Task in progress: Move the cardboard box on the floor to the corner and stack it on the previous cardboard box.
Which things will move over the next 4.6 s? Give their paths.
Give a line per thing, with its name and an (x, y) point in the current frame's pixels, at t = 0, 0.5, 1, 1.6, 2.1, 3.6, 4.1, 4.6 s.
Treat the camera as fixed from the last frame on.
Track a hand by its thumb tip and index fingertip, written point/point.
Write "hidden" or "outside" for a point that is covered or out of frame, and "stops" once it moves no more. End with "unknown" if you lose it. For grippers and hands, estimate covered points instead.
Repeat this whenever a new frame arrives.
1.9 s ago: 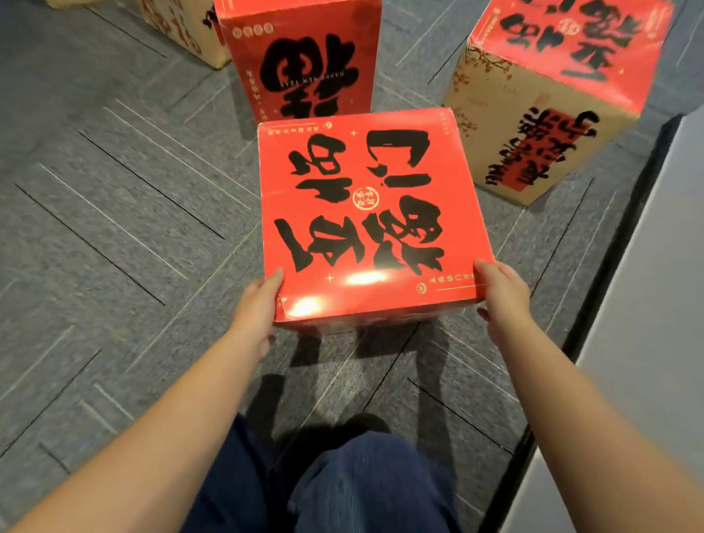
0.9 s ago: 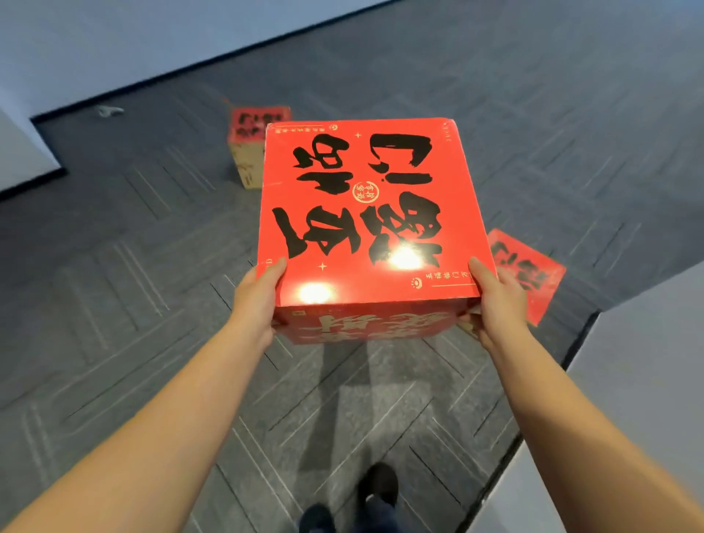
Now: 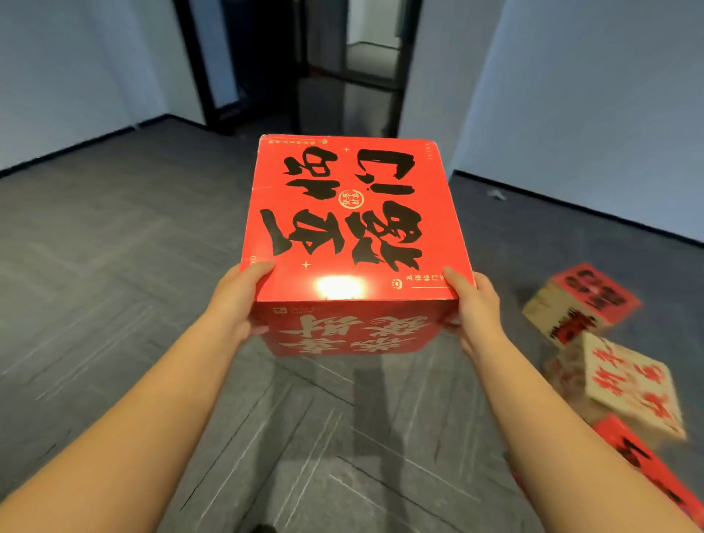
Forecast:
red cardboard box with calligraphy: (354, 242) (67, 195) outside outside outside outside outside outside
left hand: (273, 260)/(268, 256) outside outside outside outside outside outside outside
right hand: (443, 267)/(449, 273) (202, 193)/(207, 197) (4, 108)/(8, 110) outside outside outside outside outside

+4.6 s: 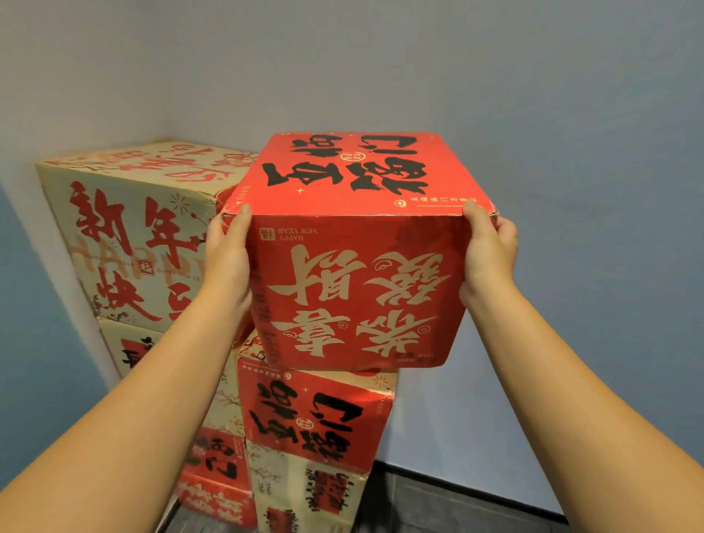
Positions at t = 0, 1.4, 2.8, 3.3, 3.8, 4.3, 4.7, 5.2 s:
red cardboard box with calligraphy: (357, 247) (341, 269) (327, 267) (329, 271) (329, 271) hidden hidden hidden
left hand: (245, 204)/(239, 198) (260, 284)/(245, 278) (243, 286)/(233, 275) (224, 322)/(233, 322) outside unknown
right hand: (463, 201)/(473, 213) (421, 306)/(423, 309) (403, 316)/(410, 317) (364, 337)/(357, 340) (83, 398)/(73, 408) unknown

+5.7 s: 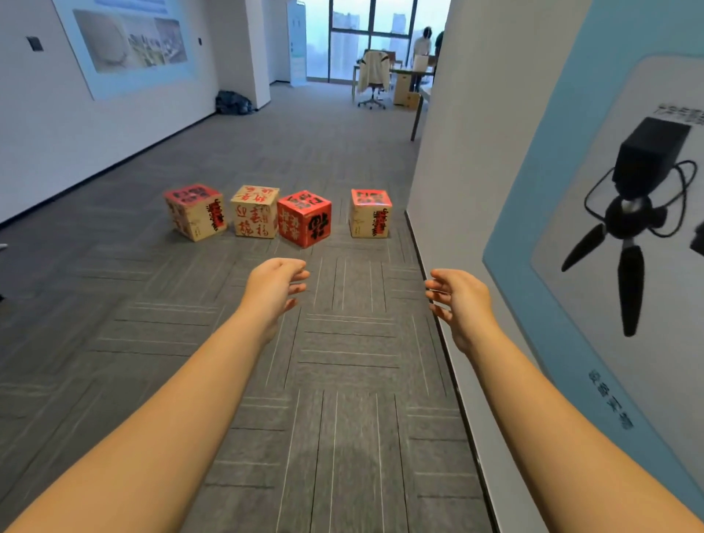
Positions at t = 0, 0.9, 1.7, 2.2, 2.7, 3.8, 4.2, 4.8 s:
tan cardboard box with red top: (370, 213) (370, 213) (370, 213) (370, 213) (370, 213) (371, 181) (369, 141) (335, 121)
left hand: (302, 260)/(308, 262) (353, 146)/(355, 145) (369, 126)/(371, 125) (366, 138)/(368, 136) (364, 172)/(366, 169) (359, 173)/(358, 172) (356, 130)/(353, 131) (335, 111)/(329, 110)
right hand: (432, 273)/(430, 275) (409, 157)/(408, 155) (409, 127)/(408, 125) (401, 135)/(400, 133) (397, 169)/(396, 166) (391, 174)/(390, 173) (392, 131)/(392, 130) (363, 107)/(364, 106)

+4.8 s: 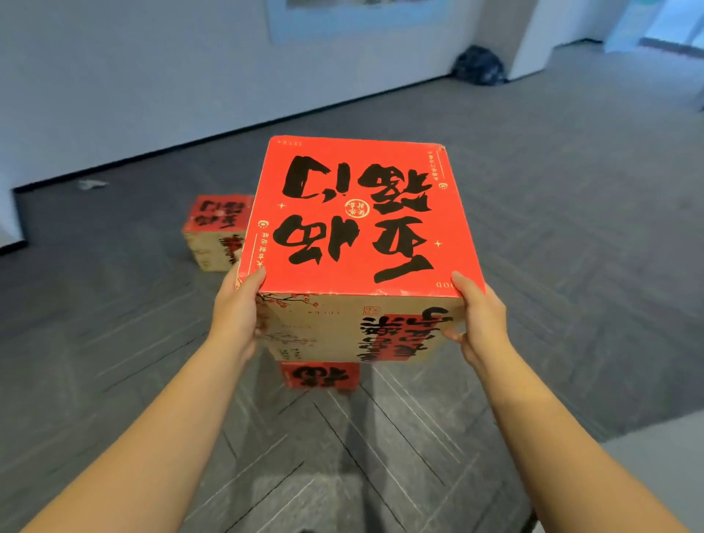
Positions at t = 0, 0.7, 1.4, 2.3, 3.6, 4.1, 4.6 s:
tan cardboard box with red top: (360, 247) outside hidden hidden hidden hidden hidden
left hand: (261, 265)/(258, 247) outside unknown
right hand: (452, 273)/(452, 271) outside unknown

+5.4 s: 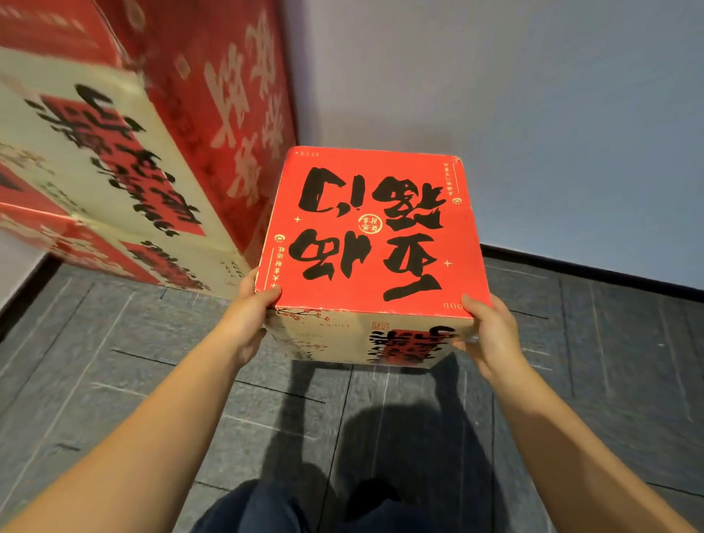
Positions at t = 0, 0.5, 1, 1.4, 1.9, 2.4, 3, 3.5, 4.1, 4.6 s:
tan cardboard box with red top: (371, 255) (362, 264) (343, 235) (344, 234) (342, 207) (342, 207) hidden hidden hidden hidden
left hand: (277, 287)/(275, 262) (283, 290)/(290, 292) (262, 249)/(272, 258) (274, 262)/(268, 269) unknown
right hand: (460, 296)/(461, 285) (437, 313)/(430, 301) (403, 281)/(403, 272) (409, 274)/(420, 270) unknown

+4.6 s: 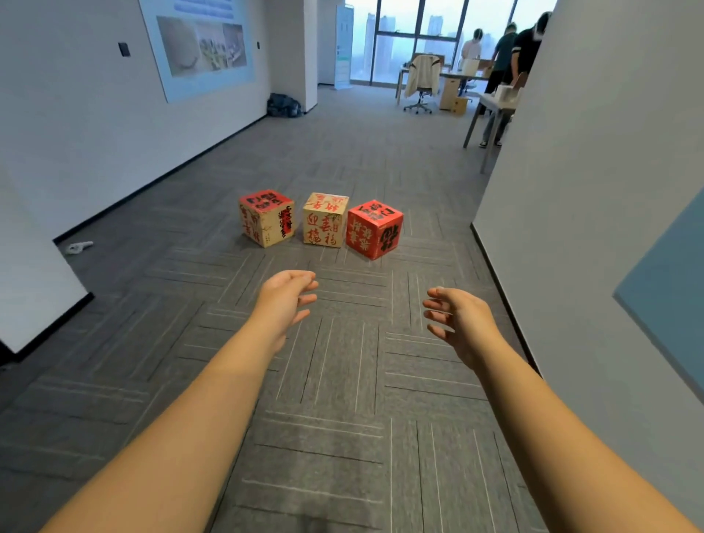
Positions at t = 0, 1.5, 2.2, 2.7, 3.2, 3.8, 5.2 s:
red cardboard box with calligraphy: (375, 229) (375, 229) (375, 229) (376, 226) (382, 223) (415, 173) (514, 284)
left hand: (309, 274)/(317, 274) (355, 133)/(357, 134) (354, 165)/(353, 168) (358, 207)/(357, 207) (360, 205)/(359, 204) (378, 150)/(380, 147) (501, 204)/(518, 209)
right hand: (431, 291)/(427, 293) (394, 139)/(393, 137) (385, 175)/(383, 173) (381, 220)/(381, 219) (385, 215)/(387, 213) (406, 159)/(413, 160) (433, 216)/(429, 219)

